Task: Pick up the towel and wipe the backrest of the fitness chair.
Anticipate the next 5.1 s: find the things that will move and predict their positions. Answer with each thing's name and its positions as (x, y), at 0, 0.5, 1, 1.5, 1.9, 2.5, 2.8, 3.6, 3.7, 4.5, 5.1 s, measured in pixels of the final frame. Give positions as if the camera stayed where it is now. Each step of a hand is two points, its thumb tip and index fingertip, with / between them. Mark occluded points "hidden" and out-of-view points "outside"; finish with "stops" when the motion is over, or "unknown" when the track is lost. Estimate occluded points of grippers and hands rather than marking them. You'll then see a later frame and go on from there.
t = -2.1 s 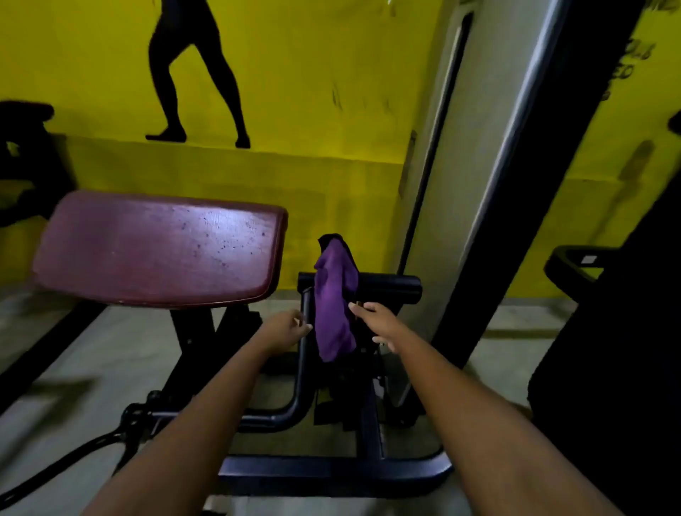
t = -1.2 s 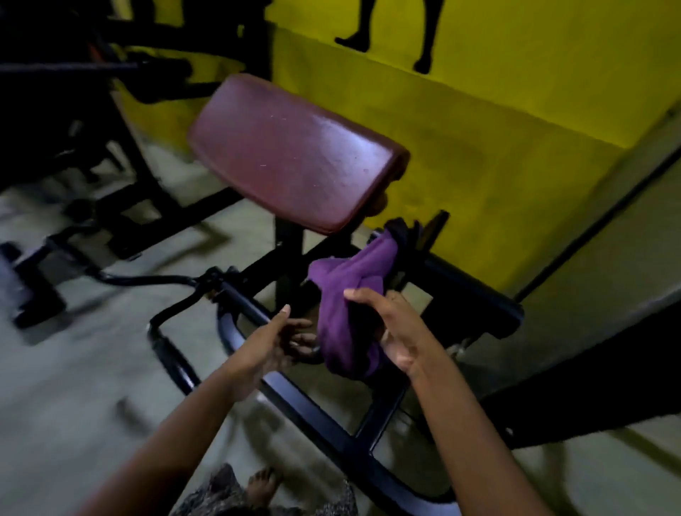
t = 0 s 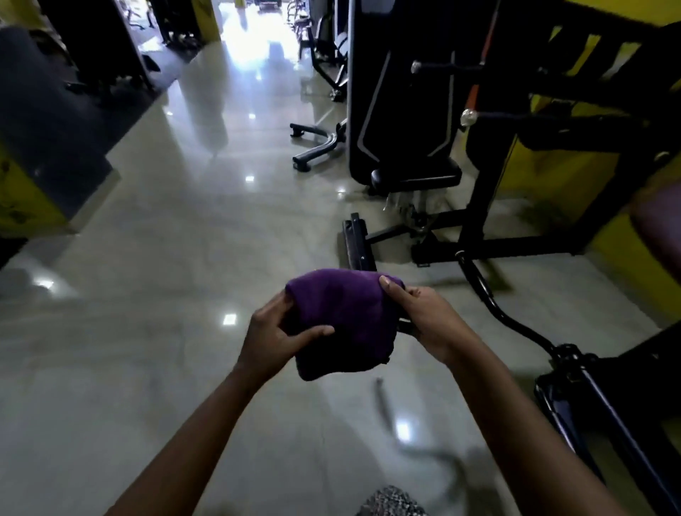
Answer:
purple towel with black trim: (344, 319) (404, 190) (537, 185) (676, 159) outside outside outside outside outside outside outside
left hand: (339, 319)/(317, 278) (411, 166)/(411, 160) (518, 151)/(526, 155) (655, 157)/(658, 170) (676, 167)/outside outside outside outside outside outside outside
right hand: (381, 275)/(369, 288) (400, 189)/(423, 171) (550, 176)/(581, 169) outside (662, 182)/outside outside outside outside outside outside outside

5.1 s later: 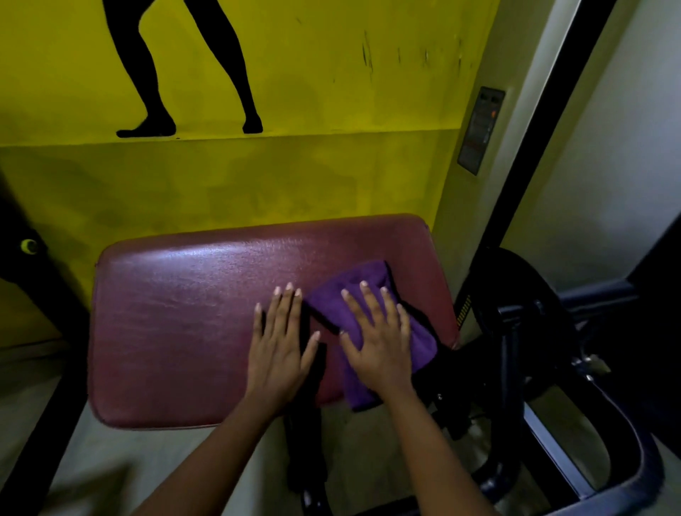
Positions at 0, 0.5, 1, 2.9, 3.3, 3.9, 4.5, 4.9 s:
purple towel with black trim: (372, 330) (383, 296) (411, 248) hidden hidden (122, 497) (170, 448) (90, 378)
left hand: (315, 330)/(296, 294) (337, 329)/(320, 290) (337, 330)/(321, 290) (180, 379)/(211, 346) unknown
right hand: (343, 333)/(350, 292) (341, 289)/(347, 254) (398, 222)/(418, 205) unknown

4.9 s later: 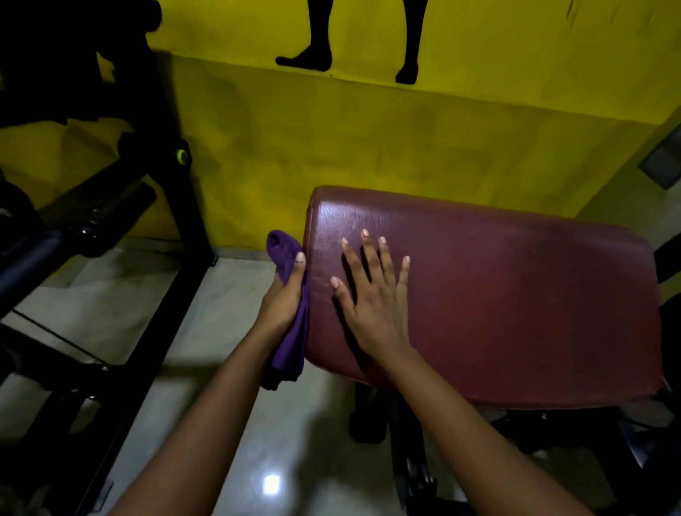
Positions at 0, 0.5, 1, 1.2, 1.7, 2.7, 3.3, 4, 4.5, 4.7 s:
purple towel with black trim: (289, 311) (294, 247) (272, 351) (233, 362) (344, 286) (400, 344) (522, 305) (627, 325) (629, 288) (627, 293)
left hand: (302, 246)/(305, 252) (309, 193)/(309, 207) (260, 296)/(274, 307) (218, 303)/(270, 304) (287, 256)/(289, 249) (367, 320)/(332, 274) (445, 331)/(436, 286) (518, 323)/(508, 280) (550, 336)/(557, 297) (551, 336)/(557, 297)
right hand: (336, 276)/(350, 239) (332, 262)/(348, 226) (304, 291)/(326, 251) (233, 332)/(263, 283) (332, 259)/(349, 218) (366, 337)/(378, 292) (478, 284)/(491, 248) (569, 302)/(607, 268) (608, 253)/(637, 227) (627, 262)/(659, 237)

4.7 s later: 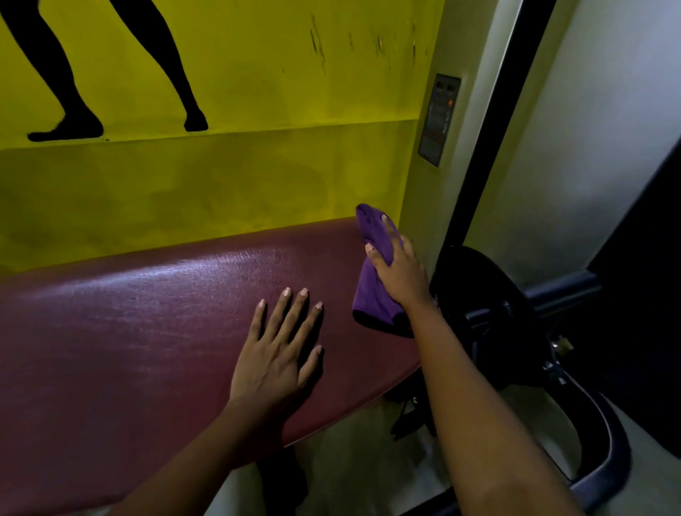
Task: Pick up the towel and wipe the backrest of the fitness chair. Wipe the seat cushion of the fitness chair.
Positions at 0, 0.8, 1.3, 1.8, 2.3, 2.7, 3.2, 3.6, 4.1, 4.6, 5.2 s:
purple towel with black trim: (381, 275) (373, 495) outside outside outside outside (133, 214) (200, 220) (271, 217) (281, 213) (309, 204)
left hand: (317, 346)/(314, 304) (269, 472)/(281, 418) outside outside outside outside (91, 195)/(104, 186) (175, 192)/(187, 188) (274, 191)/(288, 190) (328, 213)/(353, 218) (367, 202)/(351, 226)
right hand: (367, 248)/(385, 217) (358, 454)/(369, 395) outside outside outside outside (123, 200)/(137, 182) (199, 207)/(217, 193) (277, 211)/(298, 202) (288, 214)/(293, 203) (331, 204)/(329, 181)

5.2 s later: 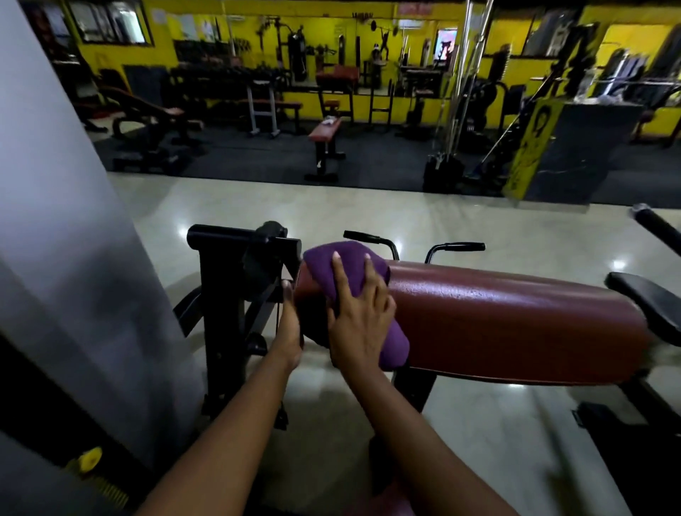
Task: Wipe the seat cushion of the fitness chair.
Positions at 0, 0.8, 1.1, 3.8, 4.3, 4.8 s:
purple towel with black trim: (353, 303) (361, 312) (444, 319) (437, 368) (376, 424) (428, 402)
left hand: (290, 280)/(322, 283) (327, 312)/(300, 295) (403, 330)/(392, 290) (401, 335)/(425, 316) (356, 398)/(367, 384) (377, 380)/(404, 369)
right hand: (325, 301)/(342, 256) (329, 310)/(341, 270) (416, 309)/(434, 276) (454, 344)/(490, 359) (367, 402)/(394, 366) (401, 334)/(392, 303)

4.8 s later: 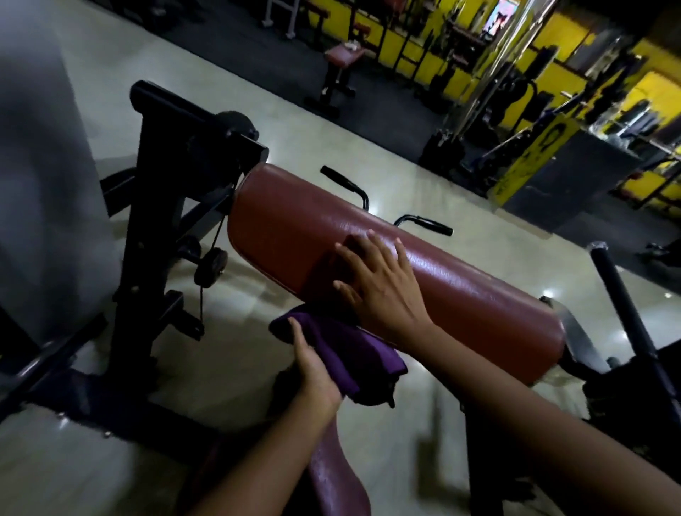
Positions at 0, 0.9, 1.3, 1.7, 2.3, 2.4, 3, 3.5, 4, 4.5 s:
purple towel with black trim: (340, 353) (231, 246) (241, 211) (239, 286) (305, 245) (344, 224) (433, 269) (483, 307) (539, 328) (418, 427)
left hand: (296, 318)/(329, 316) (250, 199)/(250, 226) (260, 170)/(249, 184) (254, 237)/(241, 256) (322, 196)/(338, 229) (340, 198)/(328, 212) (322, 209)/(317, 190) (424, 255)/(416, 232) (456, 292)/(450, 266) (315, 462)/(296, 435)
right hand: (337, 278)/(341, 244) (319, 241)/(335, 203) (317, 239)/(336, 199) (316, 237)/(337, 201) (314, 240)/(349, 197) (339, 218)/(371, 177) (408, 243)/(429, 228) (460, 295)/(475, 270) (516, 316)/(523, 282) (406, 436)/(364, 417)

